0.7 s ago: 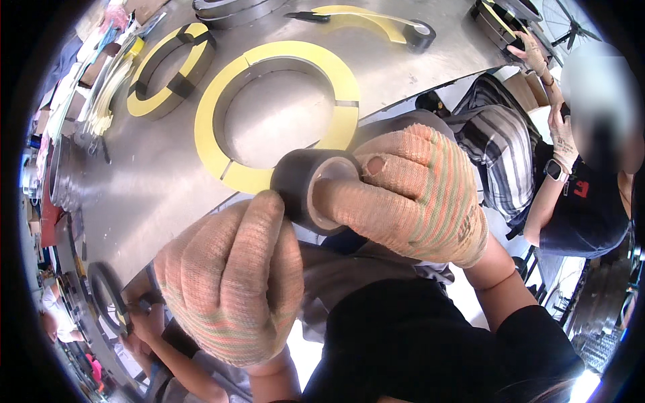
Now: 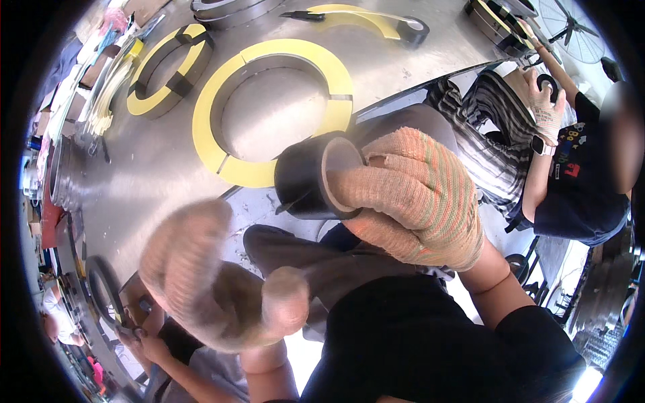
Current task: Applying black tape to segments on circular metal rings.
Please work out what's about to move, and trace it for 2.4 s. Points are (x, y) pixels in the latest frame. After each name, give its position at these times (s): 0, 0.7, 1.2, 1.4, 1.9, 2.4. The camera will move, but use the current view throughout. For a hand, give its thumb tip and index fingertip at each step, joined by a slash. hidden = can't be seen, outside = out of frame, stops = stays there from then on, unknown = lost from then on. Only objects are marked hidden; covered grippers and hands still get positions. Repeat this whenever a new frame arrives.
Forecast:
black tape roll: (315, 177) (319, 219) (323, 241) (326, 222) (320, 203) (391, 169)
left hand: (284, 257)/(241, 209) (344, 263)/(324, 252) (311, 223)/(290, 216) (305, 173)/(294, 167) (293, 154)/(281, 148) (295, 158)/(285, 158)
right hand: (342, 229)/(331, 190) (339, 261)/(331, 227) (330, 273)/(320, 249) (325, 254)/(324, 229) (319, 226)/(325, 204) (347, 190)/(343, 165)

